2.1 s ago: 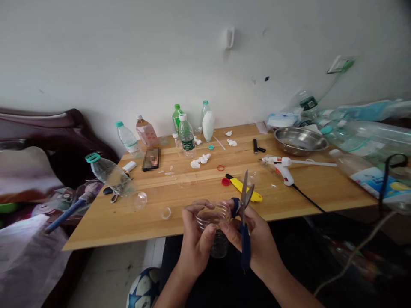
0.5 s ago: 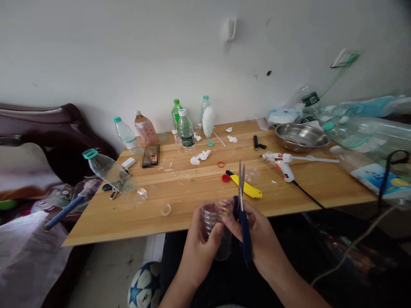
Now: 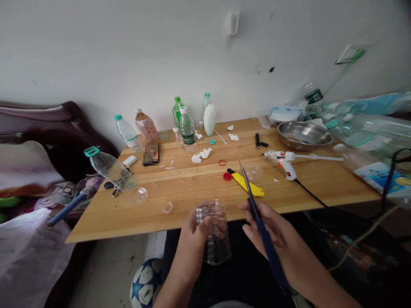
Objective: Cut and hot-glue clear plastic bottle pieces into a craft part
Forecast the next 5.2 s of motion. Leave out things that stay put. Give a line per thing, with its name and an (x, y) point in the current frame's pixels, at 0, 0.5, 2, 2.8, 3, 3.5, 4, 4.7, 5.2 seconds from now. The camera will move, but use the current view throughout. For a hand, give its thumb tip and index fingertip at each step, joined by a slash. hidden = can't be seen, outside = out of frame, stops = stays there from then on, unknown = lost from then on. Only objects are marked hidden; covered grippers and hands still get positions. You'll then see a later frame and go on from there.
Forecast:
clear ribbed plastic bottle section: (213, 232) (209, 233) (213, 194) (216, 193) (216, 193) (216, 193) (217, 193) (217, 193) (223, 194)
blue-handled scissors: (256, 212) hidden (235, 211) (239, 212) (238, 212) (240, 212) (241, 213) (244, 216) (247, 215)
left hand: (210, 213)/(214, 203) (214, 220)/(212, 205) (222, 199)/(208, 180) (222, 209)/(216, 191) (221, 209)/(215, 190) (222, 210)/(214, 190) (224, 209)/(214, 189) (224, 209)/(214, 188) (223, 207)/(216, 184)

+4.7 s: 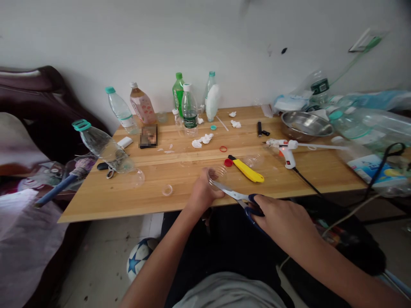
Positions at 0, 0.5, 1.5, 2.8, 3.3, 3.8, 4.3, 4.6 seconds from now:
clear ribbed plastic bottle section: (218, 177) (225, 178) (216, 179) (219, 177) (213, 182) (213, 184) (214, 184) (216, 188)
blue-handled scissors: (243, 199) (246, 199) (245, 198) (247, 200) (258, 194) (251, 193) (249, 199) (252, 196)
left hand: (223, 193)/(215, 172) (224, 191)/(218, 168) (225, 190)/(215, 171) (230, 185)/(217, 169) (216, 176)/(214, 165) (216, 179)/(215, 171) (218, 180)/(215, 170) (219, 182)/(218, 173)
right hand: (252, 209)/(258, 210) (261, 213)/(260, 207) (255, 212)/(261, 210) (263, 209)/(266, 209) (269, 209)/(268, 201) (263, 205)/(264, 196) (263, 213)/(263, 207) (269, 208)/(270, 206)

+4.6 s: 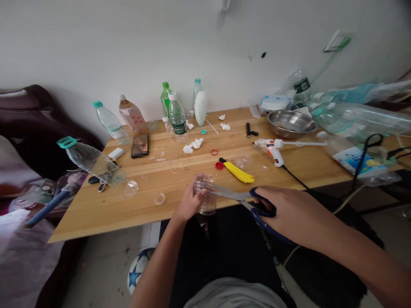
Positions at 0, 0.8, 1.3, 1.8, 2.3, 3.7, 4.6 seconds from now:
clear ribbed plastic bottle section: (205, 194) (208, 188) (197, 177) (207, 183) (203, 183) (215, 185) (213, 183)
blue-handled scissors: (241, 198) (249, 201) (235, 192) (238, 189) (241, 195) (237, 187) (238, 183)
left hand: (207, 189)/(208, 179) (215, 191)/(210, 175) (206, 187)/(197, 168) (214, 191)/(202, 170) (215, 188)/(197, 173) (222, 193)/(210, 175) (222, 187)/(210, 176)
right hand: (257, 210)/(259, 207) (261, 207)/(265, 209) (245, 203)/(242, 199) (244, 204)/(245, 199) (249, 210)/(248, 203) (244, 199)/(249, 197) (244, 190)/(252, 192)

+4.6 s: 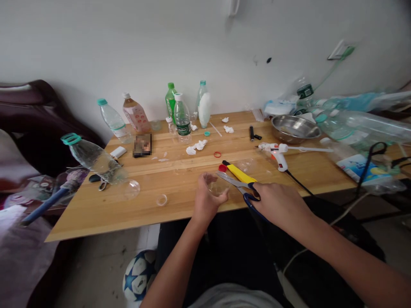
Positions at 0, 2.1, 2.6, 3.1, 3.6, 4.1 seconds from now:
left hand: (227, 189)/(214, 178) (233, 190)/(215, 177) (228, 192)/(216, 178) (235, 196)/(216, 177) (233, 198)/(219, 180) (236, 200)/(208, 176)
right hand: (249, 194)/(256, 196) (256, 196)/(256, 193) (251, 196)/(256, 191) (262, 194)/(259, 195) (256, 197)/(257, 191) (253, 198)/(256, 197)

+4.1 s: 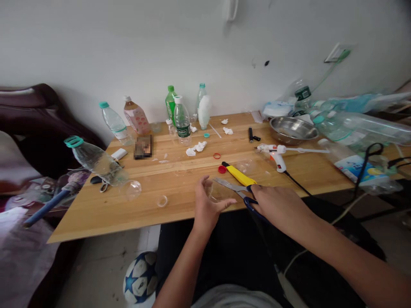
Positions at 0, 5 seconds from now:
clear ribbed plastic bottle section: (220, 190) (206, 187)
left hand: (235, 201)/(208, 178) (216, 191)/(203, 179)

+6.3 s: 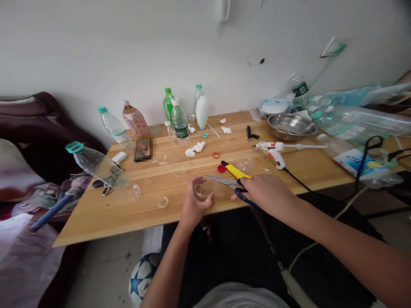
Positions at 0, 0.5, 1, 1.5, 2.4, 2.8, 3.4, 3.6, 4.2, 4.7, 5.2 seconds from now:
clear ribbed plastic bottle section: (204, 187) (198, 180) (197, 201) (203, 229) (198, 205) (204, 196) (204, 197) (204, 198) (204, 197) (201, 194) (206, 193)
blue-handled scissors: (232, 184) (227, 156) (244, 184) (244, 222) (237, 212) (230, 204) (229, 206) (229, 206) (230, 206) (249, 192) (235, 196)
left hand: (213, 194)/(203, 178) (201, 179)/(202, 163) (190, 192)/(193, 183) (182, 208)/(204, 195) (202, 202)/(189, 183) (211, 195)/(194, 186) (212, 197)/(193, 188) (211, 198)/(193, 188) (213, 196)/(194, 188) (209, 197)/(187, 185) (216, 194)/(194, 179)
right hand: (234, 194)/(246, 191) (218, 159)/(223, 166) (229, 190)/(236, 196) (245, 244)/(238, 232) (237, 226)/(242, 219) (234, 216)/(243, 215) (237, 219)/(248, 222) (238, 218)/(247, 223) (235, 220)/(248, 225) (244, 204)/(256, 208) (238, 212)/(248, 204)

